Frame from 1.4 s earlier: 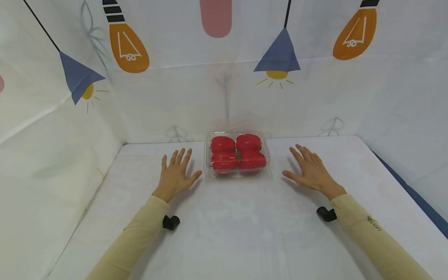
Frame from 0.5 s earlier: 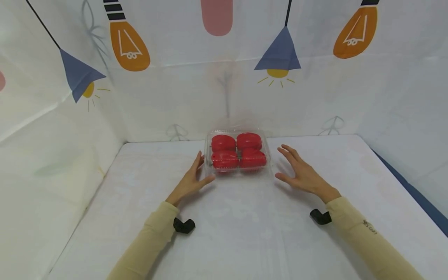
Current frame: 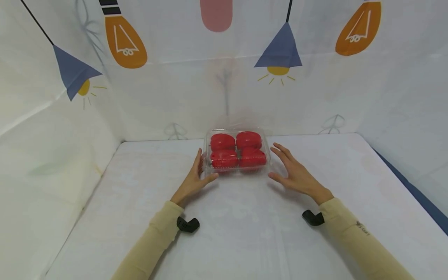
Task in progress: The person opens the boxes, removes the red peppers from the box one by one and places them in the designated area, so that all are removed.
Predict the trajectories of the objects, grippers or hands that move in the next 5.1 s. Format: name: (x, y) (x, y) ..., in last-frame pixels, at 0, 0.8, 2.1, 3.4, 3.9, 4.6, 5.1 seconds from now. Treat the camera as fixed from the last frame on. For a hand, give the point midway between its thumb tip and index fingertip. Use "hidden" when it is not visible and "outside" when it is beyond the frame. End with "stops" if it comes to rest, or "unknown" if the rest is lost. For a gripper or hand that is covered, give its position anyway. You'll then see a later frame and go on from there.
right hand: (272, 163) (260, 163) stops

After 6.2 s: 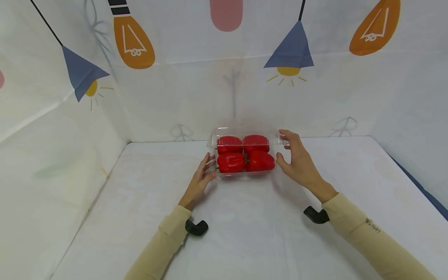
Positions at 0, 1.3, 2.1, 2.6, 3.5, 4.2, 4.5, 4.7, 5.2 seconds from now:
clear plastic clamshell box lid: (245, 135) (245, 116) (245, 112) stops
right hand: (281, 143) (282, 113) (278, 115) (278, 118) (274, 135) (266, 151) (261, 158) (260, 159) (260, 162)

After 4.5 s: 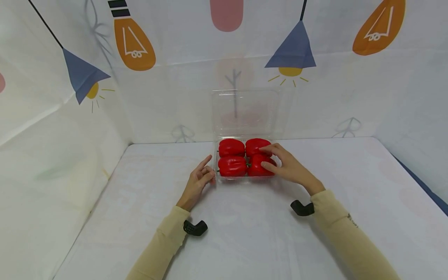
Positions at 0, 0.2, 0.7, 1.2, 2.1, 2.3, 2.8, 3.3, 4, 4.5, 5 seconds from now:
red bell pepper: (262, 166) (262, 166) (263, 165) (264, 164) (265, 165) (266, 164) (267, 159) (270, 154) (274, 149) (280, 146) (286, 144)
right hand: (263, 159) (262, 161) (261, 164) (262, 163) (266, 162) (266, 162) (271, 156) (277, 150) (284, 145) (292, 141) (297, 138)

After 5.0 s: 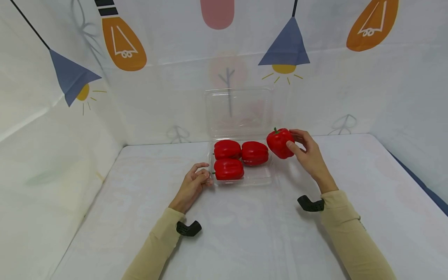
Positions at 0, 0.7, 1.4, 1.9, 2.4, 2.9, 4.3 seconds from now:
right hand: (292, 136) (297, 137) (299, 140) (299, 141) stops

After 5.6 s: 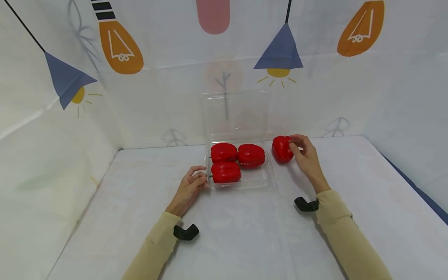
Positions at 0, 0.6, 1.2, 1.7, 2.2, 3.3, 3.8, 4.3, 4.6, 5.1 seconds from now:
left hand: (205, 174) (204, 168) stops
right hand: (294, 140) (265, 155) (255, 160) (248, 159) (249, 159) (251, 157) (250, 156) (251, 154) (252, 153) (256, 150)

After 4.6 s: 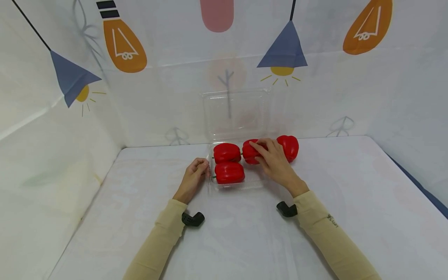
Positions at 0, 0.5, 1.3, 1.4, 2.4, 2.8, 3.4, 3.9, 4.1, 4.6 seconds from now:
red bell pepper: (255, 152) (259, 149) (269, 143) (270, 142) (284, 137) (291, 134) (298, 134) (304, 135) (307, 135) (312, 137)
right hand: (255, 152) (259, 149) (275, 141) (276, 141) (292, 134) (301, 131) (310, 130) (317, 130) (321, 130) (326, 132)

